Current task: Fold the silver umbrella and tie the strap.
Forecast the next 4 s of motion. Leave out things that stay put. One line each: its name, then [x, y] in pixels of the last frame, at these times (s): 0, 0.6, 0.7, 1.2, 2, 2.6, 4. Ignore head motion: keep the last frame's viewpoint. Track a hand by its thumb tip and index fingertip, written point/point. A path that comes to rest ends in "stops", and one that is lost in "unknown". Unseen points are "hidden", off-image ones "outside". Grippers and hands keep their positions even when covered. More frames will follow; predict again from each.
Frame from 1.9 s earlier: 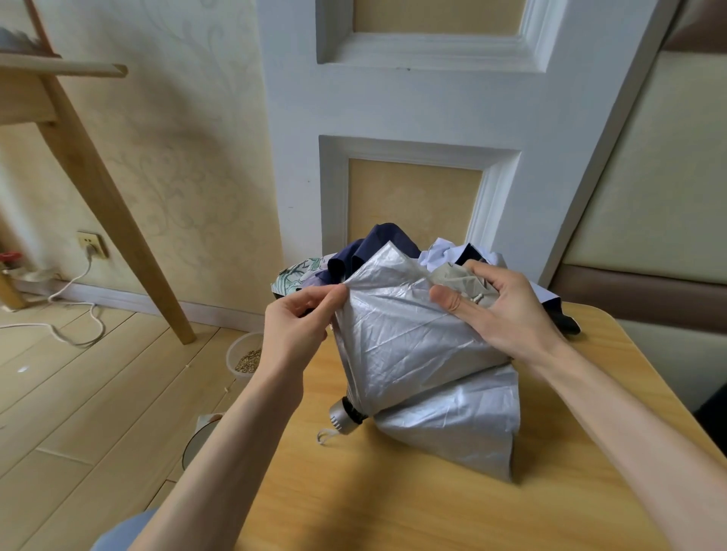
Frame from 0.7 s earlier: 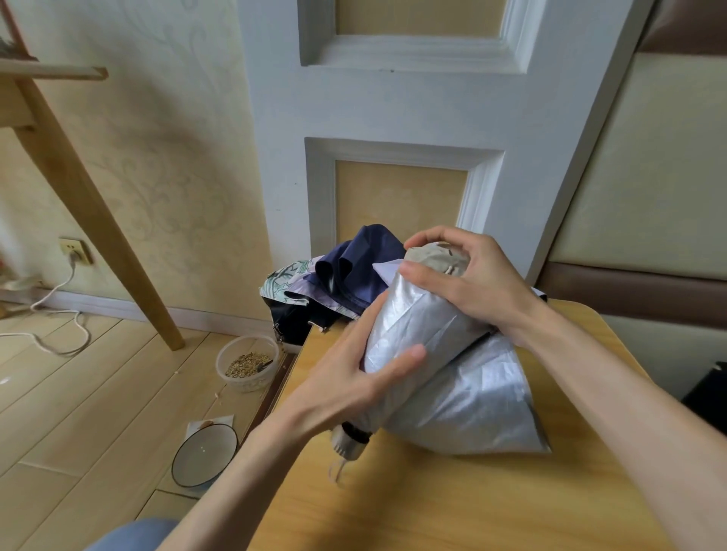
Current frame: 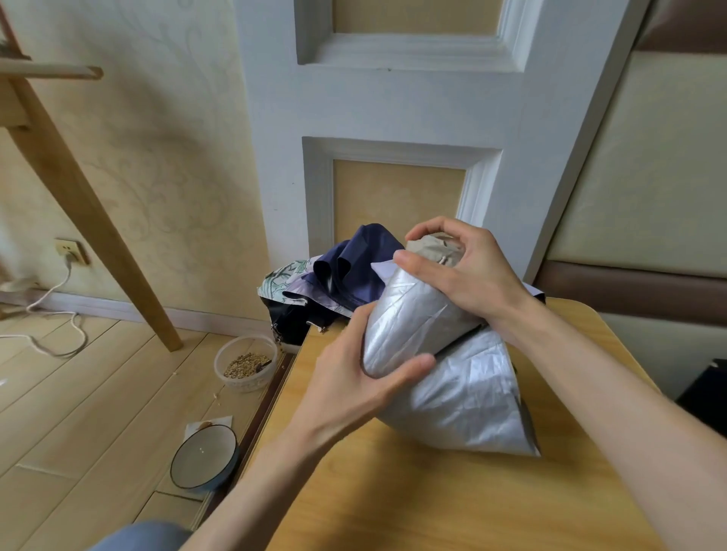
silver folding umbrella: [415, 335] [433, 329] [437, 327] [441, 332] [346, 288] [357, 284] [384, 302]
left hand: [431, 356]/[403, 308] [437, 370]/[404, 383] [434, 359]/[404, 385] [423, 341]/[406, 387] [325, 288]/[349, 329] [348, 298]/[352, 317] [393, 332]/[393, 347]
right hand: [398, 256]/[409, 243] [417, 247]/[429, 241] [421, 246]/[433, 242] [420, 243]/[427, 244] [434, 313]/[438, 318] [468, 273]/[473, 263] [419, 227]/[419, 211]

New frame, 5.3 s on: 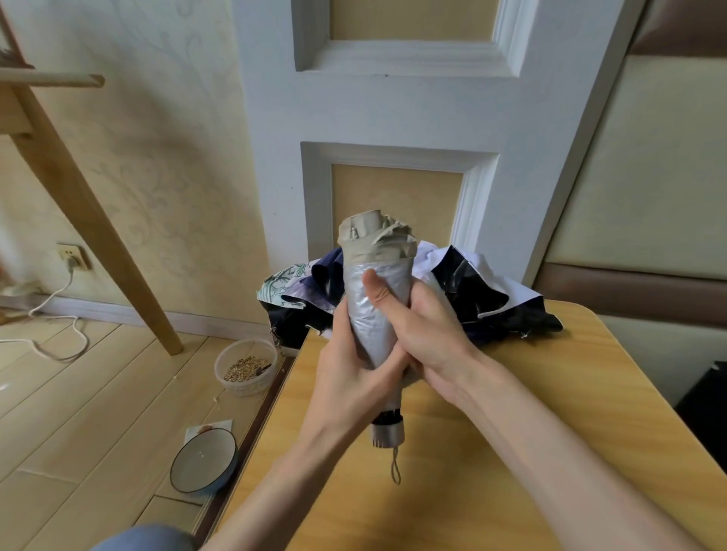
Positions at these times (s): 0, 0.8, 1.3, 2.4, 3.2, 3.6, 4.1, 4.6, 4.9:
silver folding umbrella: [379, 324] [379, 333] [382, 343] [378, 357] [346, 344] [343, 341] [344, 336] [339, 334] [347, 338]
left hand: [412, 335]/[381, 296] [400, 360]/[389, 312] [402, 370]/[389, 325] [422, 370]/[408, 361] [384, 340]/[387, 333] [383, 341]/[392, 313] [379, 337]/[387, 315] [371, 339]/[357, 331] [373, 336]/[369, 309]
right hand: [364, 275]/[355, 283] [353, 272]/[368, 253] [370, 261]/[370, 268] [368, 275]/[368, 256] [378, 343]/[363, 354] [379, 336]/[360, 350] [385, 320]/[374, 329] [383, 319]/[381, 334] [359, 335]/[371, 352]

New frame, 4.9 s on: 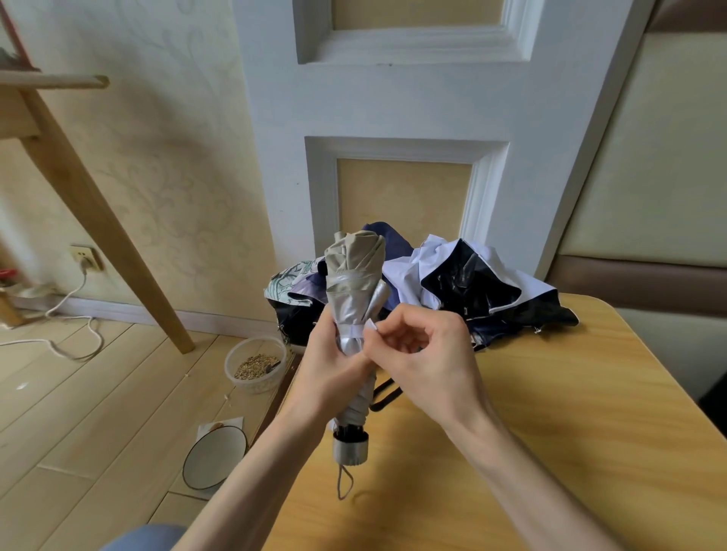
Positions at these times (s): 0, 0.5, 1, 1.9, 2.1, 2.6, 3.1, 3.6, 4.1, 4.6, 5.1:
silver folding umbrella: [353, 335] [355, 335] [368, 342] [370, 360] [380, 356] [395, 355] [384, 347] [379, 341] [377, 342] [372, 337] [369, 337]
left hand: [381, 332]/[376, 305] [392, 338]/[374, 299] [397, 349]/[391, 315] [399, 369]/[393, 346] [404, 367]/[405, 320] [413, 341]/[416, 364] [393, 334]/[410, 337] [369, 310]/[396, 318] [372, 327]/[389, 325] [365, 324]/[377, 320] [381, 316]/[381, 317]
right hand: [366, 332]/[378, 349] [360, 326]/[370, 333] [367, 321]/[390, 315] [386, 307]/[409, 286] [375, 313]/[419, 268] [406, 301]/[427, 270] [396, 311]/[422, 271] [384, 337]/[395, 340] [403, 325]/[402, 334] [386, 332]/[385, 337] [408, 336]/[380, 326]

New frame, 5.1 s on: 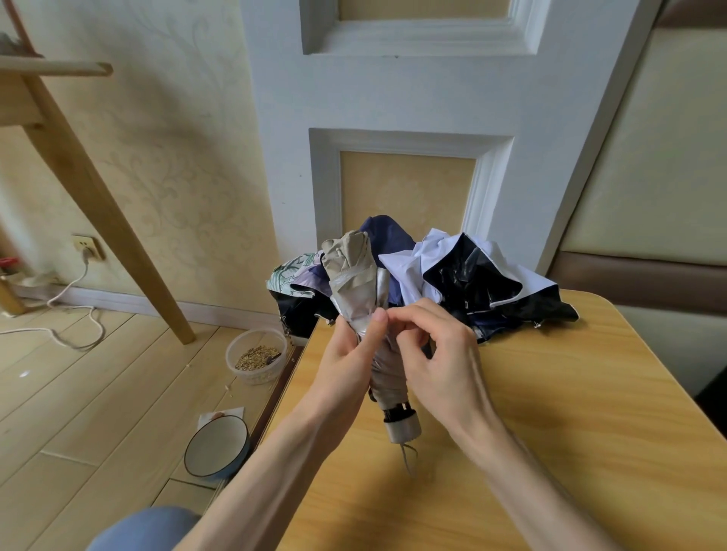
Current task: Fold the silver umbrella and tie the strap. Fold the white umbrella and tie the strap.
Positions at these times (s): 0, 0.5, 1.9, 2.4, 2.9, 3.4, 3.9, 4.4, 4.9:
silver folding umbrella: [371, 327] [370, 334] [612, 373] [614, 374] [616, 373] [616, 374] [612, 367] stops
white umbrella with black lining: [473, 278] [473, 278] [526, 284] [512, 281] [519, 266] [538, 248] [518, 225] [567, 241] [498, 277]
left hand: [384, 307]/[383, 309] [368, 315]/[381, 322] [471, 317]/[442, 323] [468, 308]/[449, 313] [471, 288]/[444, 301] [470, 286]/[468, 283] [442, 275]/[423, 257] [481, 338]/[465, 295] [495, 270]/[444, 234]
right hand: [411, 328]/[382, 317] [375, 326]/[384, 306] [598, 361]/[617, 358] [598, 361]/[613, 344] [593, 362]/[608, 338] [584, 362]/[600, 336] [555, 335]/[566, 299] [457, 255]/[467, 251] [415, 296]/[435, 267]

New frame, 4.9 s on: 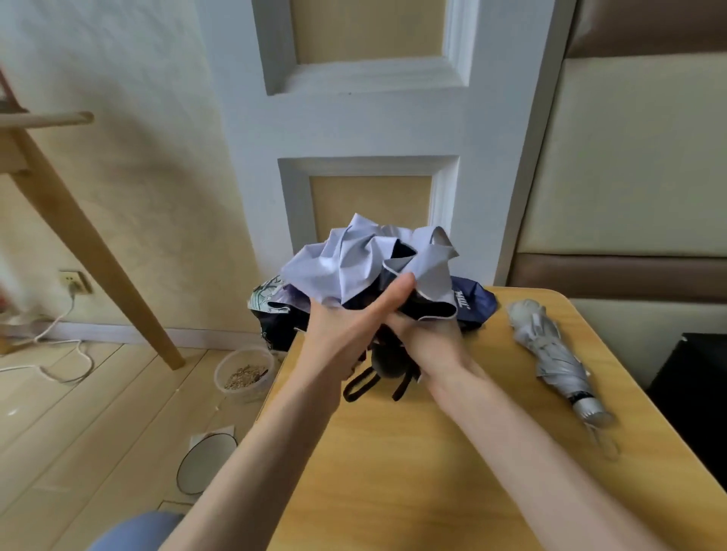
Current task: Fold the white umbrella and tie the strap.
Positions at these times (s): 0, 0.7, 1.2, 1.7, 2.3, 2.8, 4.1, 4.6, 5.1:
white umbrella with black lining: [375, 278] [372, 308] [327, 311] [342, 310] [358, 317] [371, 318] [349, 319] [341, 316] [350, 320]
left hand: [418, 274]/[383, 248] [367, 325]/[368, 313] [343, 315]/[335, 303] [344, 317]/[334, 297] [359, 323]/[362, 316] [383, 333]/[385, 331] [336, 307]/[336, 311] [321, 298]/[322, 307] [349, 316]/[331, 308]
right hand: [365, 301]/[383, 276] [379, 306]/[427, 287] [361, 311]/[347, 289] [386, 319]/[391, 296] [370, 323]/[386, 280] [365, 317]/[387, 292] [431, 315]/[426, 299] [425, 323]/[427, 316] [393, 301]/[398, 285]

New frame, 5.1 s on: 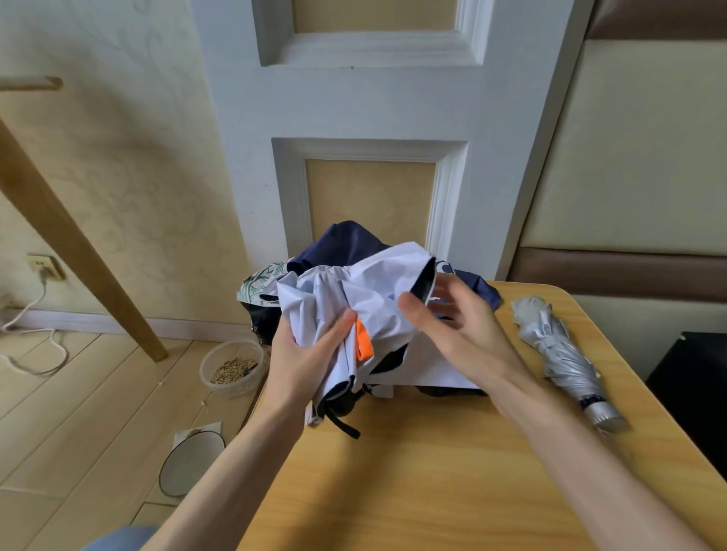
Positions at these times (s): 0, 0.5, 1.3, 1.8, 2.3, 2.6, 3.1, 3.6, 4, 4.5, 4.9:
white umbrella with black lining: [354, 318] [364, 320] [378, 315] [365, 317] [354, 310] [377, 319] [398, 318] [399, 323] [411, 333] [392, 318] [411, 329]
left hand: [353, 313]/[331, 304] [337, 297]/[339, 294] [382, 348]/[333, 299] [382, 342]/[385, 344] [355, 314]/[346, 303] [378, 325]/[358, 308] [386, 318]/[368, 305] [384, 332]/[359, 314] [396, 337]/[361, 305] [365, 322]/[343, 301] [417, 338]/[370, 303]
right hand: [406, 299]/[408, 281] [440, 297]/[432, 293] [381, 311]/[388, 290] [380, 308]/[371, 290] [414, 300]/[456, 237] [424, 313]/[425, 310] [497, 336]/[490, 300] [487, 331]/[483, 332] [481, 341]/[487, 339] [498, 324]/[494, 326] [448, 349]/[469, 272]

